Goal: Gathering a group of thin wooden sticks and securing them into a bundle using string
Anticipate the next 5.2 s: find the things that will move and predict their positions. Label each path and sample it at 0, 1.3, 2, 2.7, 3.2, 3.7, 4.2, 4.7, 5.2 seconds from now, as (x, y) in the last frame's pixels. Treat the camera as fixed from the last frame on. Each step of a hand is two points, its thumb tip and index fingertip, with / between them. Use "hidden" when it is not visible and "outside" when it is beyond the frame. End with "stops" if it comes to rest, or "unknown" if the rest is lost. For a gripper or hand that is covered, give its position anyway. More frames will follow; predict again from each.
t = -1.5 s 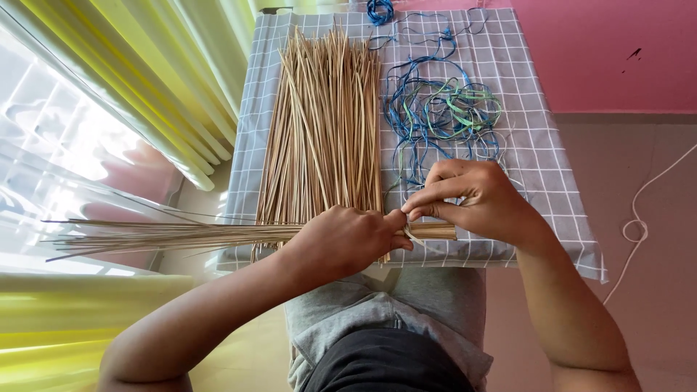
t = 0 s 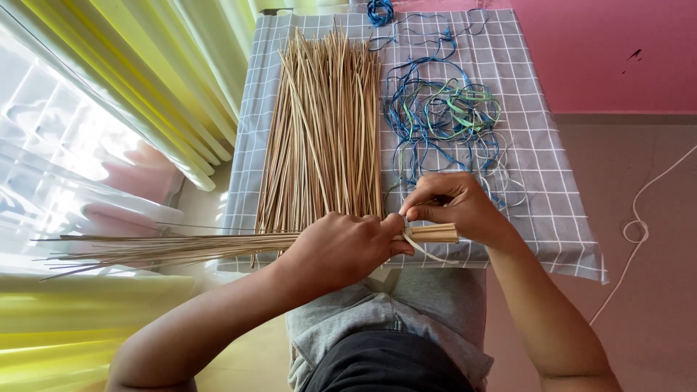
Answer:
bundle of thin wooden sticks: (261, 243) (255, 247) (238, 234) (256, 242) (236, 235) (246, 240) (260, 241) (240, 235) (259, 245)
pale whitish-green string: (408, 233) (404, 235) (388, 216) (403, 237) (384, 211) (396, 228) (404, 230) (388, 216) (410, 244)
left hand: (409, 250)/(390, 234) (404, 254)/(387, 238) (385, 219)/(368, 219) (401, 255)/(385, 236) (379, 216)/(361, 214) (391, 236)/(373, 226) (399, 249)/(384, 233) (383, 221)/(365, 216) (405, 260)/(389, 243)
right hand: (404, 216)/(401, 210) (399, 220)/(396, 213) (412, 227)/(406, 224) (397, 213)/(393, 211) (402, 232)/(402, 228) (406, 210)/(401, 209) (393, 217)/(389, 212) (409, 241)/(403, 234) (408, 224)/(404, 218)

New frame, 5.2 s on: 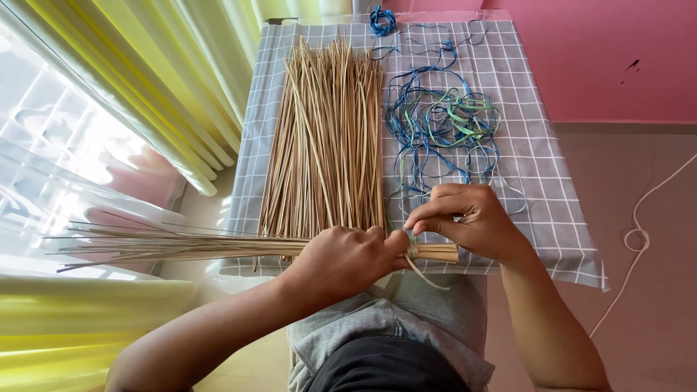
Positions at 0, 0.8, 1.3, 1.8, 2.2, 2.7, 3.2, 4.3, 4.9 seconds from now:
bundle of thin wooden sticks: (264, 247) (254, 239) (252, 243) (263, 244) (267, 241) (246, 229) (258, 237) stops
pale whitish-green string: (412, 248) (398, 220) (399, 231) (409, 243) (409, 236) (386, 204) (401, 234) (396, 230) (393, 217)
left hand: (407, 263)/(390, 247) (394, 228)/(376, 220) (394, 239)/(376, 232) (403, 259)/(386, 243) (404, 252)/(387, 237) (381, 212)/(365, 207) (395, 249)/(379, 235) (391, 242)/(373, 235) (390, 229)/(375, 221)
right hand: (410, 228)/(406, 222) (405, 244)/(398, 237) (426, 238)/(412, 231) (415, 230)/(411, 225) (404, 219)/(400, 218) (400, 238)/(394, 223) (412, 211)/(406, 208) (420, 217)/(406, 210) (394, 226)/(389, 223)

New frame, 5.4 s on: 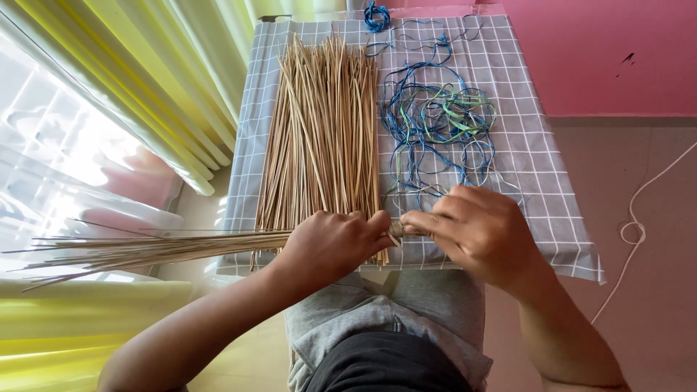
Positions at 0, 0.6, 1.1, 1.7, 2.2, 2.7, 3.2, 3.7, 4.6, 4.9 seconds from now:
bundle of thin wooden sticks: (246, 242) (249, 241) (254, 251) (268, 267) (285, 281) (295, 293) (299, 329) (319, 356) (346, 362) (348, 360)
pale whitish-green string: (396, 229) (388, 214) (404, 241) (394, 220) (398, 214) (396, 214) (402, 238) (417, 255) (422, 260) (423, 259)
left hand: (392, 241)/(373, 235) (383, 227)/(368, 217) (398, 257)/(381, 245) (394, 233)/(378, 232) (399, 224)/(390, 231) (395, 216)/(386, 244) (403, 236)/(399, 275) (413, 253)/(415, 289) (412, 252)/(416, 281) (412, 254)/(408, 254)
right hand: (421, 219)/(411, 216) (398, 240)/(388, 233) (420, 215)/(408, 212) (417, 237)/(411, 229) (427, 246)/(414, 232) (426, 245)/(415, 237) (413, 241)/(404, 241) (413, 235)/(405, 244) (416, 236)/(412, 245) (416, 235)/(411, 242)

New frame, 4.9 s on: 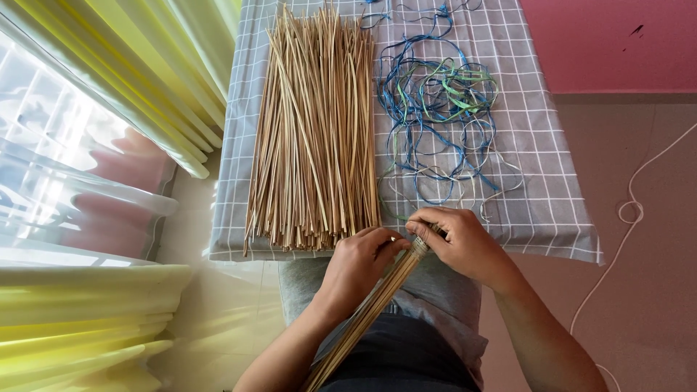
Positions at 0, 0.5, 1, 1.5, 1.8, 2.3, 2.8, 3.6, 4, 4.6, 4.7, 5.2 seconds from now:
left hand: (407, 241)/(404, 241) (412, 237)/(408, 236) (399, 228)/(404, 230) (394, 217)/(399, 220) (399, 216)/(402, 213) (403, 243)/(399, 234) (410, 253)/(417, 265) (406, 238)/(401, 236) (408, 239)/(404, 239) (422, 250)/(411, 245) (423, 250)/(412, 248) (415, 243)/(411, 245)

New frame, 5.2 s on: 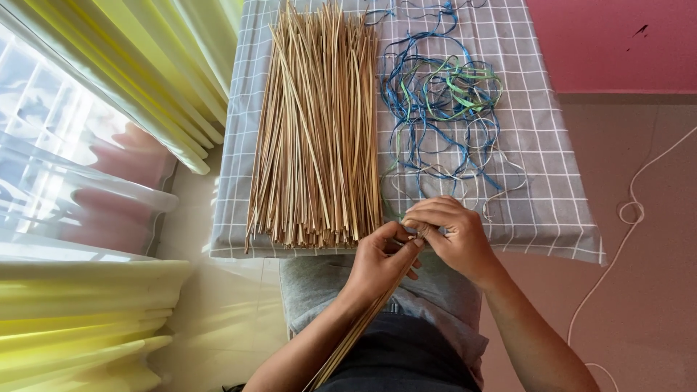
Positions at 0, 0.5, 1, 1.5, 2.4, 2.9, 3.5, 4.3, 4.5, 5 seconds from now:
left hand: (418, 242)/(414, 244) (416, 242)/(413, 242) (420, 243)/(418, 244) (424, 246)/(419, 241) (421, 244)/(421, 235) (415, 237)/(419, 228) (407, 235)/(408, 233) (408, 237)/(405, 236) stops
right hand: (408, 221)/(403, 218) (416, 240)/(413, 239) (404, 221)/(406, 222) (405, 229)/(398, 227) (429, 237)/(424, 237) (431, 235)/(426, 231) (431, 237)/(425, 234) (415, 224)/(410, 222) stops

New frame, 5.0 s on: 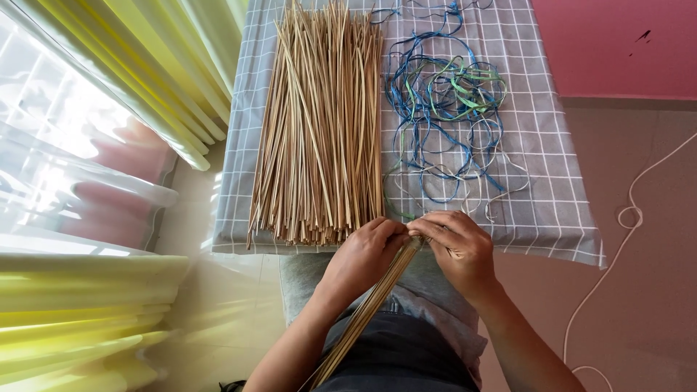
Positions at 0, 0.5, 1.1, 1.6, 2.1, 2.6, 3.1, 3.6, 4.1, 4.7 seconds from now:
left hand: (408, 237)/(405, 235) (405, 228)/(405, 233) (411, 235)/(407, 236) (407, 233)/(409, 239) (406, 231)/(405, 234) (406, 228)/(406, 230) (406, 226)/(410, 236) (407, 228)/(412, 237) (410, 228)/(409, 236) (404, 247)/(398, 249)
right hand: (419, 226)/(412, 224) (418, 229)/(411, 229) (419, 221)/(415, 221) (417, 235)/(412, 232) (416, 234)/(415, 230) (418, 230)/(416, 232) (412, 241)/(416, 236) (417, 242)/(422, 246) (430, 249)/(436, 255) (424, 245)/(426, 248)

